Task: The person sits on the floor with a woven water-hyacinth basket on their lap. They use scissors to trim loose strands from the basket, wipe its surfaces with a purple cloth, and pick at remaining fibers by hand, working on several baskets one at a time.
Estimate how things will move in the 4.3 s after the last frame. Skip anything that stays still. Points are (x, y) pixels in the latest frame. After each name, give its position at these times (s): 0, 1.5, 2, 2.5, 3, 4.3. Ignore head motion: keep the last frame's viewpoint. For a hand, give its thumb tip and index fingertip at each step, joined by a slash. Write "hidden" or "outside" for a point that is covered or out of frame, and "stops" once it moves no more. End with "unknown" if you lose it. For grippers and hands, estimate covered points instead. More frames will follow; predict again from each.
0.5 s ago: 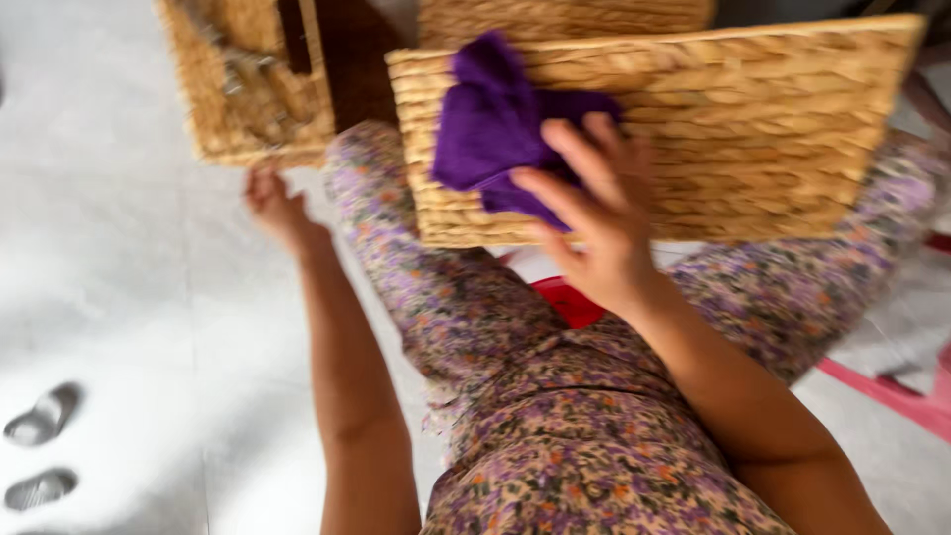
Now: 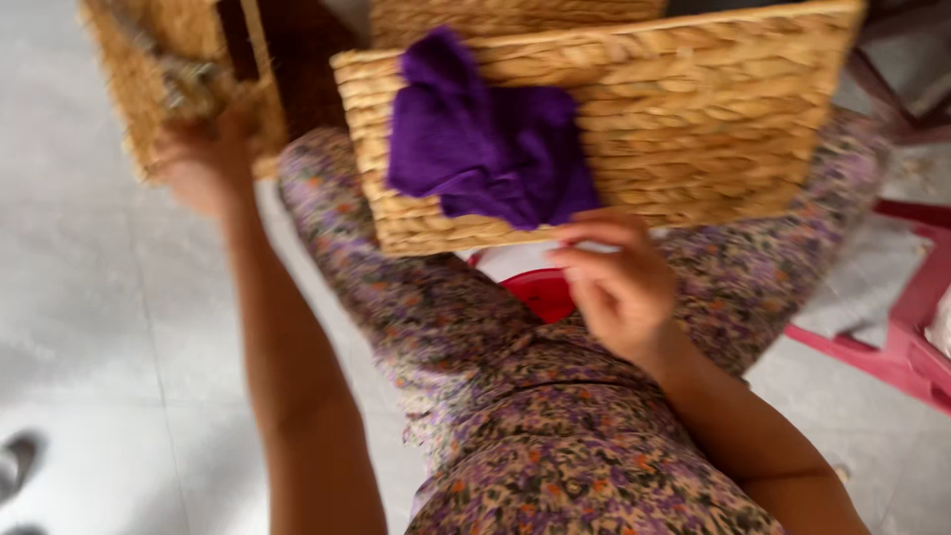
metal scissors: (184, 77) (761, 209) (746, 197) (748, 208) (775, 250) (756, 287)
woven water-hyacinth basket: (602, 131) (549, 120) (550, 125) (541, 128) stops
left hand: (227, 99)/(189, 116) (670, 146)/(671, 138) (665, 145)/(678, 137) (659, 100)/(681, 106) (672, 208)/(681, 197) (641, 340)/(651, 301)
right hand: (572, 258)/(563, 252) (765, 267)/(790, 193) (755, 253)/(767, 180) (757, 260)/(768, 195) (779, 297)/(793, 234) (722, 319)/(750, 255)

